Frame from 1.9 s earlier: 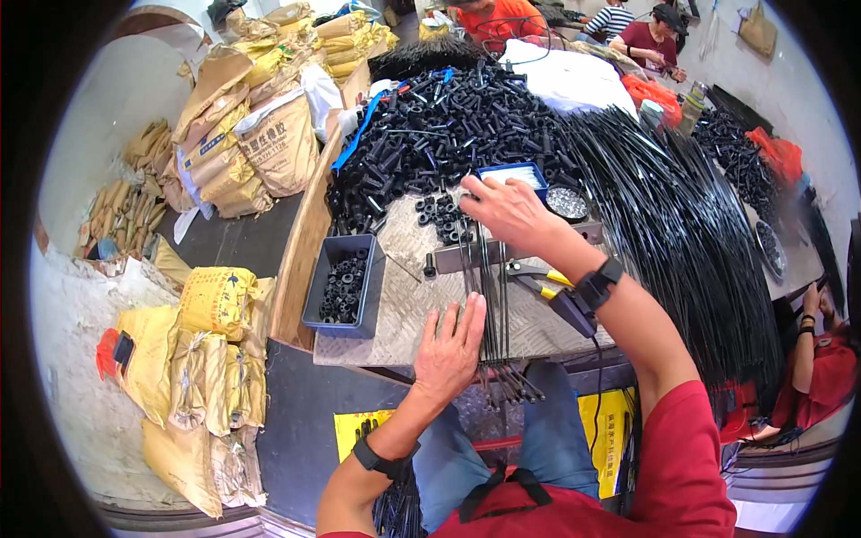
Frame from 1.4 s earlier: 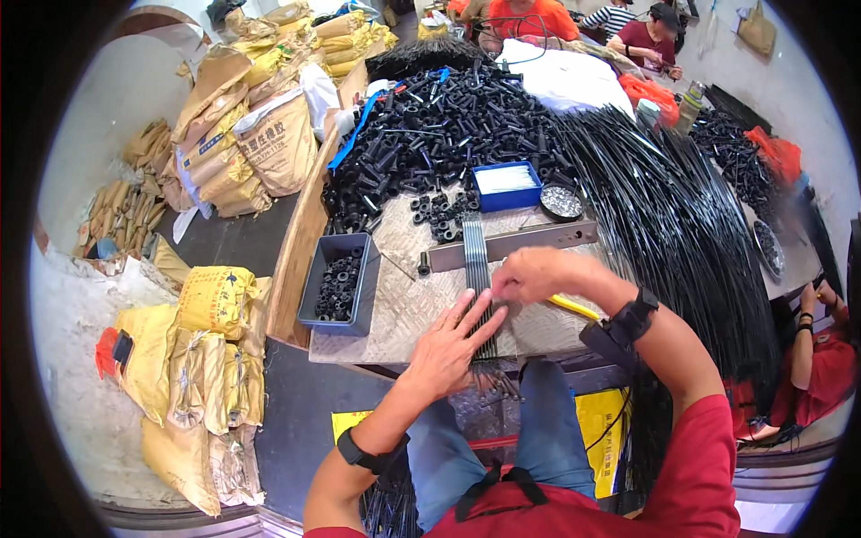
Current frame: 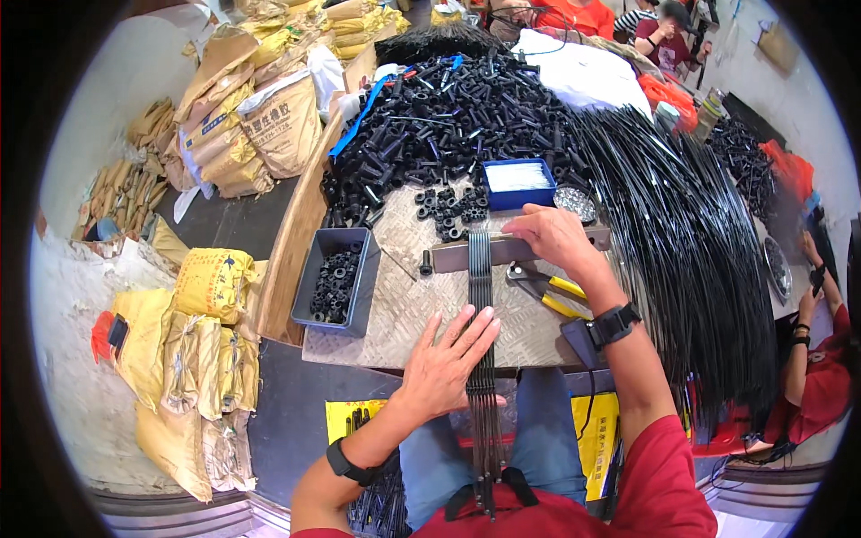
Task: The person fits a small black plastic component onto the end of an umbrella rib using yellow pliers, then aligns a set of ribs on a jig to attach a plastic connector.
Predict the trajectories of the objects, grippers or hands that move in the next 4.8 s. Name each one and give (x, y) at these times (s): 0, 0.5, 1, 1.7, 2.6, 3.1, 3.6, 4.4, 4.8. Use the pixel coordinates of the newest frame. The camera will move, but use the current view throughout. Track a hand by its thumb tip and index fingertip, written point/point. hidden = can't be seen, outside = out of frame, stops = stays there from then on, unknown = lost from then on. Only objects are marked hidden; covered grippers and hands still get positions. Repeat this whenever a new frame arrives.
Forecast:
thin silver wire: (500, 237) (497, 234) (488, 231) (502, 233) (474, 180) (456, 179) (484, 240) stops
right hand: (524, 232)/(513, 228) (517, 233)/(506, 231) (504, 228)/(498, 223) (522, 227)/(518, 226) (489, 182)/(486, 179) (465, 183)/(464, 182) (513, 234)/(504, 236) (511, 237)/(496, 235) (508, 238)/(495, 237)

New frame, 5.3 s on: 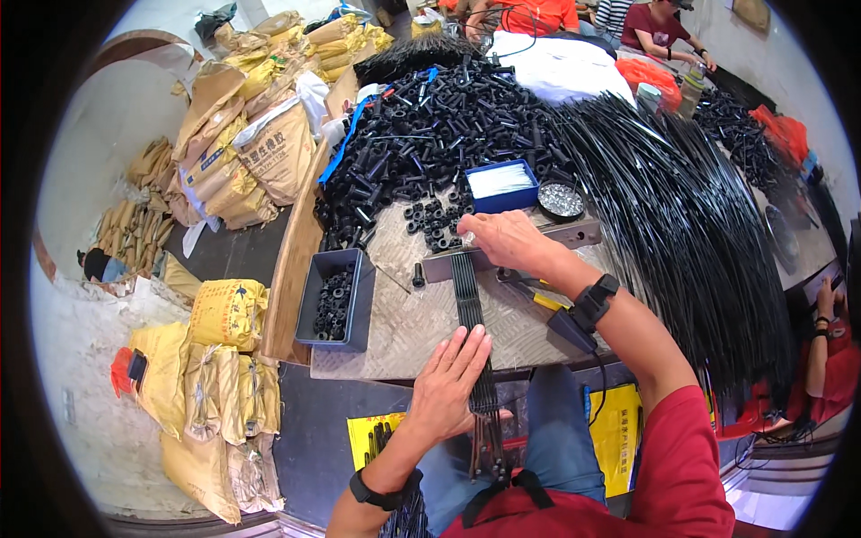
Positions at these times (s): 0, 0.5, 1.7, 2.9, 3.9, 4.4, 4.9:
bundle of black umbrella ribs: (475, 355) (480, 355) (479, 312) (469, 400) (484, 385) (476, 404) (470, 397)
thin silver wire: (460, 249) (467, 248) (452, 220) (434, 294) (456, 276) (443, 286) (434, 283)
thin silver wire: hidden hidden hidden (521, 360) (497, 374) (495, 369) (463, 379)
left hand: (506, 410)/(487, 341) (498, 405)/(489, 340) (490, 367)/(491, 319) (499, 371)/(516, 338) (484, 389)/(497, 350) (484, 387)/(506, 363) (473, 384)/(489, 348)
right hand: (475, 241)/(463, 230) (488, 242)/(487, 237) (508, 164)/(510, 161) (552, 357)/(534, 355) (540, 372)/(517, 372) (545, 368)/(510, 371) (526, 374)/(491, 375)

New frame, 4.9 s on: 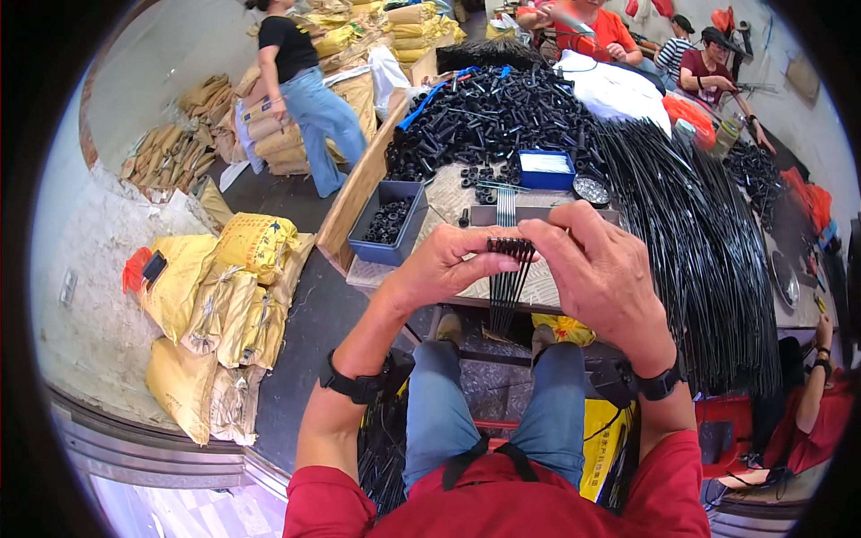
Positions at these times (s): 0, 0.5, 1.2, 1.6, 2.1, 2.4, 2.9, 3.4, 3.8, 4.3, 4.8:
bundle of black umbrella ribs: (506, 282) (501, 271) (611, 424) (483, 336) (485, 366) (500, 382) (490, 414) (492, 402) (486, 388) (488, 403) (488, 439)
short black plastic notch cap: (464, 218) (464, 218) (464, 218) (464, 218) (464, 218) (464, 218) (464, 218) (464, 218) (464, 218) (464, 218) (494, 253)
long black plastic runner tube: hidden hidden hidden hidden hidden hidden hidden hidden hidden (482, 196) (520, 260)
thin silver wire: (502, 184) (496, 189) hidden hidden (478, 325) (499, 350) (490, 387) (490, 339) (489, 340) (491, 334) (483, 341)
thin silver wire: (514, 239) hidden hidden hidden (480, 316) (497, 343) (493, 384) (494, 348) (494, 347) (496, 342) (490, 350)
left hand: (511, 269)/(528, 246) (501, 331)/(526, 267) (561, 362)/(573, 343) (461, 331)/(447, 300) (500, 424)/(488, 388) (511, 440)/(507, 419) (472, 422)/(515, 405) (499, 356)/(507, 364) (497, 355)/(508, 361) (502, 353)/(513, 354) (475, 356)/(489, 362)
right hand: (557, 252)/(536, 230) (537, 303)/(529, 286) (667, 537)/(671, 529) (565, 457)/(563, 431) (492, 438)/(488, 425) (497, 417)/(487, 410) (532, 350)/(499, 336) (442, 123)/(432, 120) (445, 148)/(437, 140) (477, 196)/(478, 194) (496, 263)/(505, 248)

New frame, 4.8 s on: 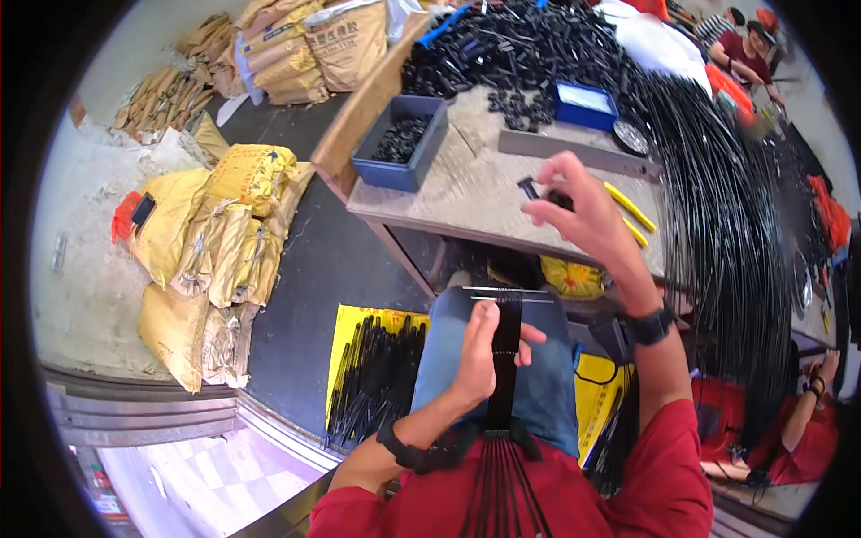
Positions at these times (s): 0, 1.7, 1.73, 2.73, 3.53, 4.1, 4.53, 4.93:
bundle of black umbrella ribs: (500, 403) (510, 400) (512, 396) (515, 414) (515, 418) (506, 415) stops
short black plastic notch cap: (529, 188) (566, 268) (559, 265) (537, 288) (530, 307) (514, 307) (503, 298) (496, 302)
long black plastic runner tube: (560, 200) (603, 270) (591, 267) (570, 290) (570, 291) (562, 319) (552, 348) (542, 335)
thin silver wire: (504, 289) (530, 309) (531, 308) (550, 328) (550, 320) (543, 314) (528, 306) (515, 309)
thin silver wire: (511, 300) (536, 318) (537, 316) (554, 336) (552, 328) (543, 323) (532, 316) (517, 317)
left hand: (494, 307)/(508, 314) (516, 332)/(513, 323) (516, 333)/(513, 320) (531, 348)/(527, 311) (531, 342)/(520, 326) (515, 334)/(508, 311) (504, 329)/(494, 307) (494, 330)/(487, 306)
right hand: (532, 200)/(543, 184) (572, 272)/(564, 258) (562, 269)/(554, 255) (546, 276)/(528, 266) (536, 295)/(524, 284) (578, 283)/(554, 272) (533, 323)/(536, 297) (505, 338)/(504, 328)

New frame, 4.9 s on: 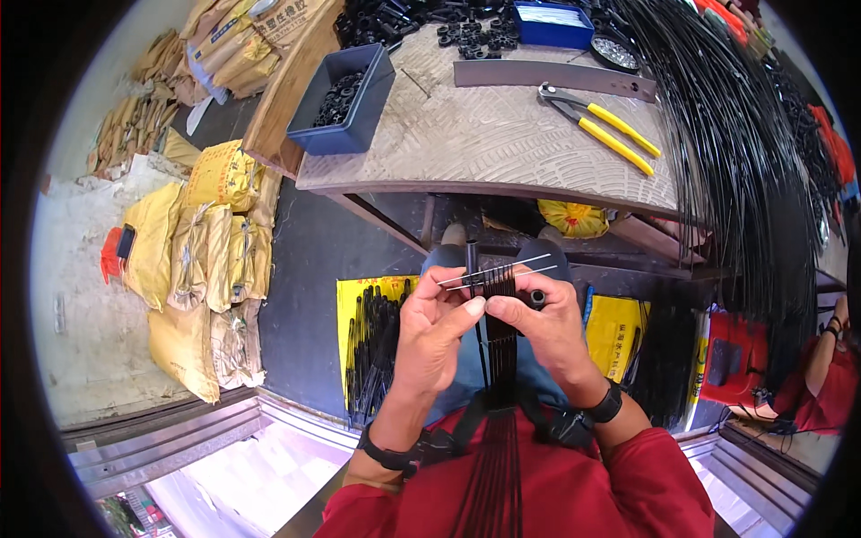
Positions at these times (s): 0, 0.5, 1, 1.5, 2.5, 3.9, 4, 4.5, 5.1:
bundle of black umbrella ribs: (502, 397) (499, 404) (507, 402) (496, 411) (494, 407) (492, 412) (491, 414) (494, 415) (495, 421)
short black plastic notch cap: (472, 265) (457, 271) (459, 274) (500, 270) (494, 266) (488, 274) (487, 281) (471, 285) (461, 295)
long black plastic runner tube: (535, 297) (524, 315) (518, 304) (610, 216) (490, 228) (481, 230) (478, 238) (462, 239) (447, 250)
thin silver wire: (498, 269) (492, 278) (490, 270) (519, 278) (515, 275) (501, 278) (498, 282) (509, 278) (486, 290)
thin silver wire: (502, 278) (500, 286) (495, 276) (526, 285) (522, 280) (508, 284) (506, 289) (514, 281) (490, 296)
left hand: (474, 299)/(463, 271) (458, 301)/(449, 276) (450, 301)/(457, 276) (492, 299)/(498, 266) (493, 294)/(495, 265) (489, 293)/(483, 264) (488, 295)/(483, 264) (467, 301)/(471, 268) (463, 313)/(462, 281)
right hand: (490, 306)/(489, 294) (476, 313)/(476, 297) (480, 308)/(474, 301) (625, 177)/(573, 185) (502, 246)/(463, 184) (482, 248)/(466, 202) (483, 252)/(461, 206) (473, 315)/(539, 222) (438, 270)/(427, 225)

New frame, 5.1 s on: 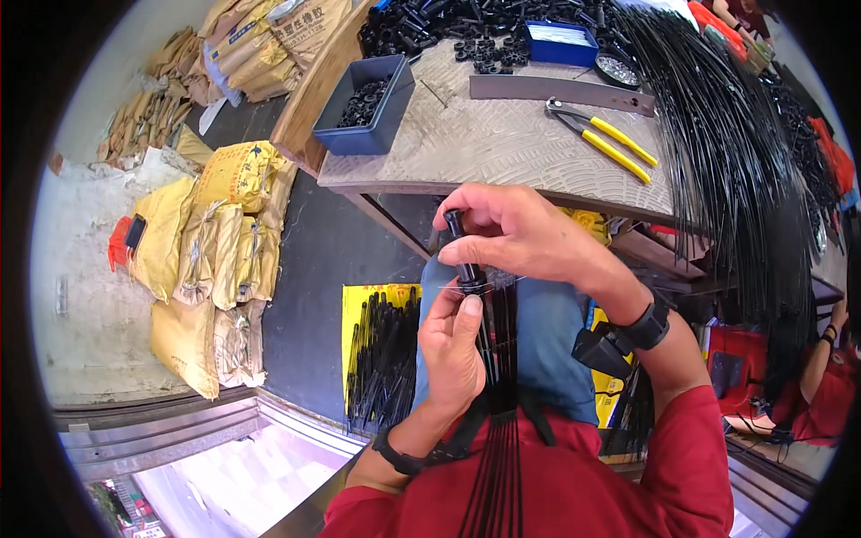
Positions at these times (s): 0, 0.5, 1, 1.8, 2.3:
short black plastic notch cap: (472, 286) (466, 286) (463, 290) (454, 288) (461, 299)
long black plastic runner tube: (461, 242) (456, 244) (454, 249) (441, 242) (452, 256)
left hand: (474, 302)/(473, 274) (459, 298)/(468, 274) (454, 298)/(475, 274) (444, 295)/(466, 268) (452, 309)/(472, 276)
right hand: (453, 259)/(444, 220) (478, 304)/(506, 269) (492, 306)/(486, 304) (479, 310)/(472, 298) (484, 318)/(463, 310)

